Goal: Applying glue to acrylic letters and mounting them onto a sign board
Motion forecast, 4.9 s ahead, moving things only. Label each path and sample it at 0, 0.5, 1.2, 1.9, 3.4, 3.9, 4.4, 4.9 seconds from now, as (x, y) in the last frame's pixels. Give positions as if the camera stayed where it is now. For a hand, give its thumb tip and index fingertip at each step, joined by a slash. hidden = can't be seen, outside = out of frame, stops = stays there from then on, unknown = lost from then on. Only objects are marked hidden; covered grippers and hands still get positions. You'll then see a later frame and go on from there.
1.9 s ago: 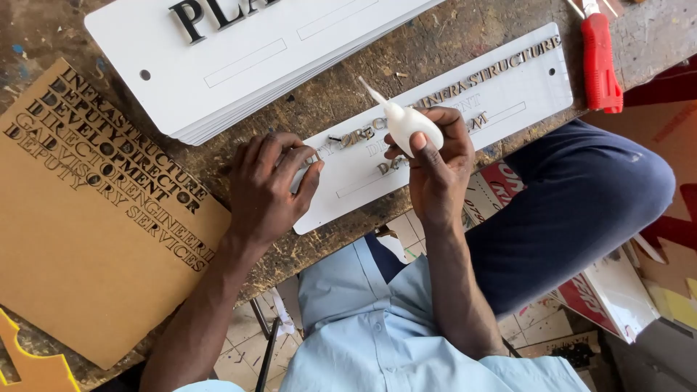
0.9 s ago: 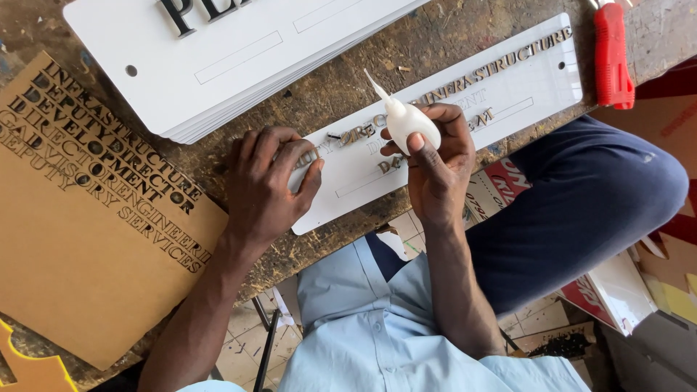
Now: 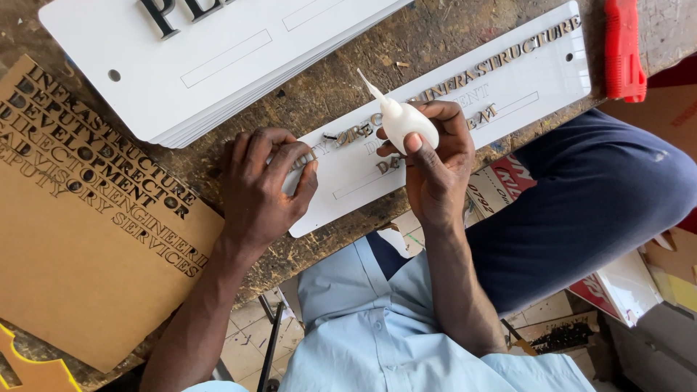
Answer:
white glue bottle: (408, 124) (407, 125) (404, 126) (406, 127) (411, 128) (426, 128) (468, 131) (474, 136)
acrylic letter Y: (330, 137) (330, 137) (330, 137) (330, 137) (330, 137) (330, 137) (330, 137) (340, 148)
left hand: (309, 161)/(309, 150) (309, 159)/(309, 151) (310, 159)/(310, 150) (311, 162)/(309, 147) (309, 164)/(308, 148) (308, 155)/(309, 138) (320, 126)/(334, 126) (338, 173)/(345, 169)
right hand: (415, 137)/(421, 111) (415, 138)/(421, 112) (411, 140)/(418, 112) (414, 140)/(420, 114) (420, 141)/(426, 114) (435, 143)/(440, 113) (481, 150)/(480, 116) (489, 155)/(490, 119)

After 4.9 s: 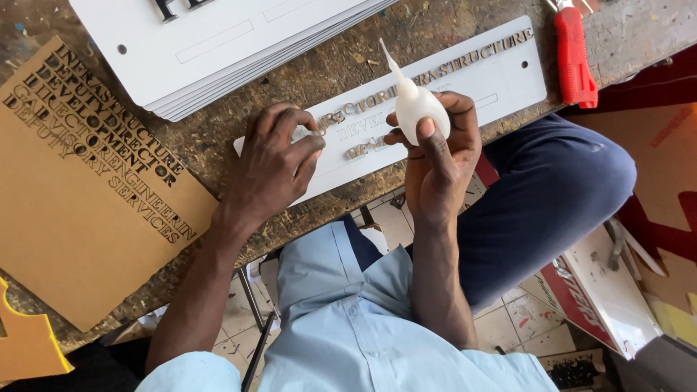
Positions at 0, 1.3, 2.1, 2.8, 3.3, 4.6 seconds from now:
white glue bottle: (419, 111) (386, 115) (352, 99) (346, 101) (349, 102) (352, 100)
acrylic letter Y: (318, 133) (289, 124) (286, 136) stops
left hand: (313, 153)/(319, 150) (289, 128)/(272, 113) (276, 138)/(272, 121) (279, 139)/(274, 126) stops
right hand: (429, 125)/(436, 99) (380, 124)/(385, 108) (336, 103)/(350, 76) (329, 104)/(343, 79) (331, 105)/(345, 79) (336, 104)/(350, 78)

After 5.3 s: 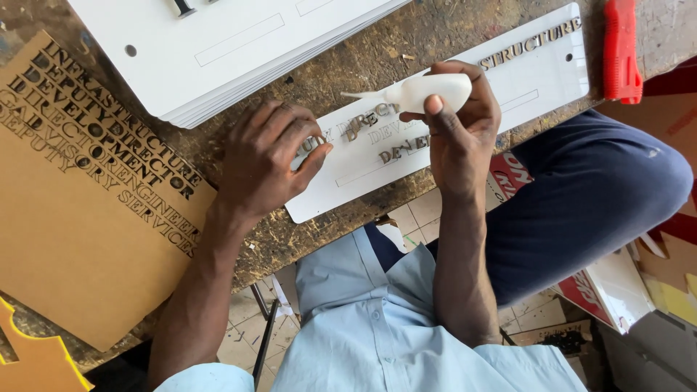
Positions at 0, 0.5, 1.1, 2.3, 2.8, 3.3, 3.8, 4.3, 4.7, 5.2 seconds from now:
white glue bottle: (430, 93) (415, 96) (371, 60) stops
right hand: (432, 102)/(439, 72) (398, 117)/(417, 74) (402, 86)/(418, 76) (341, 125)/(333, 126) (341, 125)/(334, 127) (364, 135)/(341, 131) (362, 154)/(335, 139) stops

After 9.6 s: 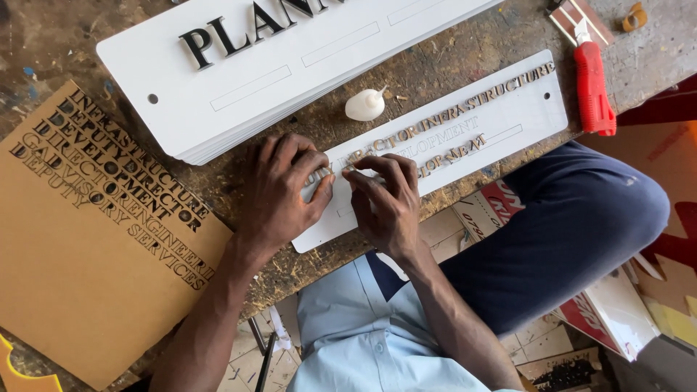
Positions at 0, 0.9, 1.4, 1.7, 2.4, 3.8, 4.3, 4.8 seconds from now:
white glue bottle: (365, 106) (365, 106) (373, 107) (403, 157) (419, 157) stops
left hand: (324, 177)/(323, 165) (306, 169)/(316, 164) (310, 174)/(313, 164) (301, 171)/(312, 161) (326, 175)/(323, 166) (344, 174)/(332, 154) (354, 178)/(345, 164) (346, 167)/(347, 156)
right hand: (357, 180)/(341, 173) (383, 162)/(371, 150) (369, 119)/(381, 95) (394, 170)/(412, 151) (402, 165)/(436, 145) (411, 164)/(438, 146) (401, 165)/(430, 151) (409, 165)/(429, 159)

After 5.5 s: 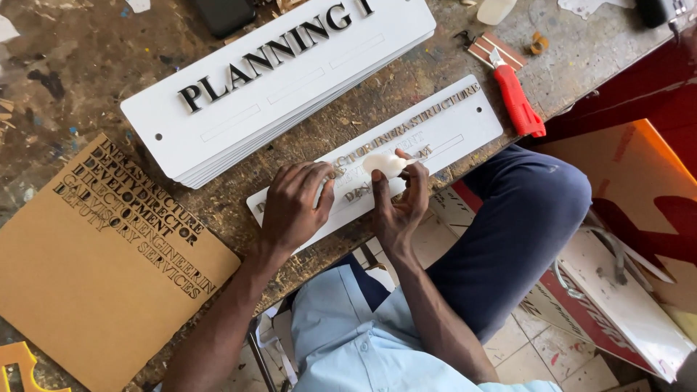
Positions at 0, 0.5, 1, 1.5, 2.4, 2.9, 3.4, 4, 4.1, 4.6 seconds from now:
white glue bottle: (386, 164) (382, 166) (381, 165) (384, 164) (399, 163) (363, 186) (358, 186) stops
acrylic letter D: (333, 173) (335, 169) (337, 165) (339, 160) (306, 163) (287, 164) (293, 166) stops
left hand: (329, 181)/(333, 171) (328, 183)/(328, 175) (341, 174)/(342, 166) (339, 168)/(338, 157) (288, 168)/(286, 156) (283, 167)/(287, 157) (289, 169)/(294, 160) (292, 175)/(294, 162) stops
right hand: (375, 174)/(394, 160) (373, 174)/(393, 164) (373, 172)/(392, 164) (375, 172)/(394, 160) (389, 171)/(420, 153) (353, 193)/(368, 177) stops

